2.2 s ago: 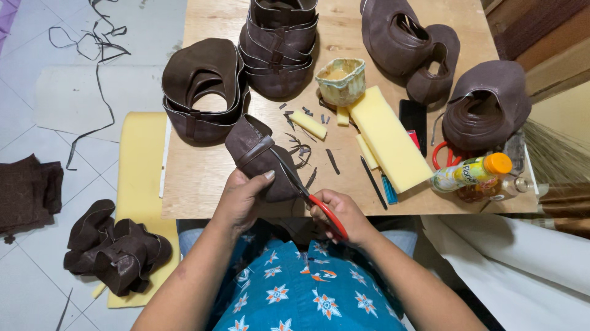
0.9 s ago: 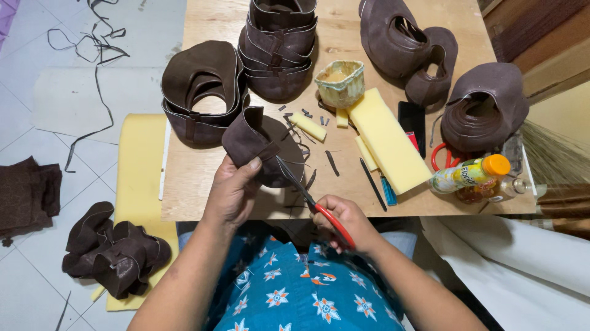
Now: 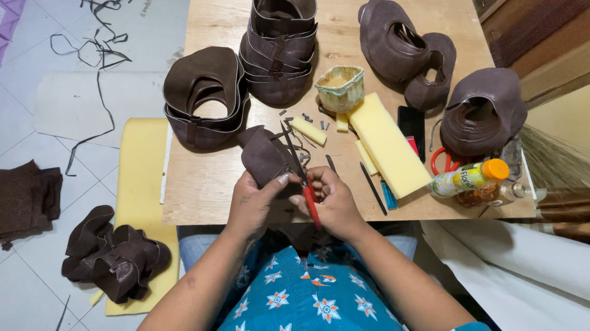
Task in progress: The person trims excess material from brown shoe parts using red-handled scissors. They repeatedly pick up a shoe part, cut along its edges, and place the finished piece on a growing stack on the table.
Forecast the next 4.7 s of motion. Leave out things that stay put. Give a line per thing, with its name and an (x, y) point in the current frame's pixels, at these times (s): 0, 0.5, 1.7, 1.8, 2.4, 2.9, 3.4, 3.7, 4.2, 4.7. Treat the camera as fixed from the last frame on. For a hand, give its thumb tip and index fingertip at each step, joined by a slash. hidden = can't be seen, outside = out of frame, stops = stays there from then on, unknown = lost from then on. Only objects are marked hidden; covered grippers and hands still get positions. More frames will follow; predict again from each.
red-handled scissors: (305, 186) (318, 205) (309, 197) (309, 196) (309, 187) (312, 190) (313, 191) (313, 180) (316, 191) (316, 185)
brown leather shoe upper: (266, 156) (253, 154) (271, 161) (271, 161) (270, 162) (270, 154) (268, 157) (268, 152) (281, 135) (306, 54)
left hand: (286, 178)/(288, 171) (256, 157)/(252, 142) (274, 170)/(268, 149) (274, 170)/(268, 147) (279, 171)/(274, 148) (277, 160)/(276, 142) (274, 161)/(274, 142) (270, 167)/(274, 141) (288, 180)/(286, 155) (276, 173)/(269, 155)
right hand: (296, 201)/(305, 179) (320, 222)/(319, 213) (308, 204)/(304, 210) (307, 205)/(304, 210) (306, 198)/(305, 201) (309, 205)/(307, 198) (309, 203)/(310, 203) (316, 194)/(329, 189) (317, 188)/(326, 178) (323, 101)/(323, 88)

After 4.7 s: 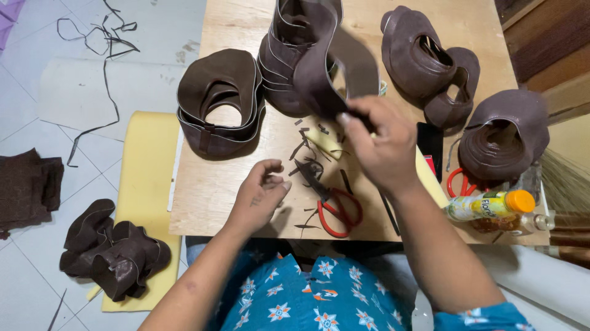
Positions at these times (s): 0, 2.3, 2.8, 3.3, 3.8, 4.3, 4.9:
brown leather shoe upper: (334, 69) hidden hidden hidden (306, 7) stops
brown leather shoe upper: (218, 91) (218, 91) (218, 91) (218, 91) (219, 88) (206, 74) (319, 135)
left hand: (288, 186)/(282, 166) (276, 187)/(272, 177) (277, 189)/(272, 178) (260, 161)/(258, 154) (249, 119)/(246, 121) (234, 99)/(230, 90) (260, 164)/(266, 155)

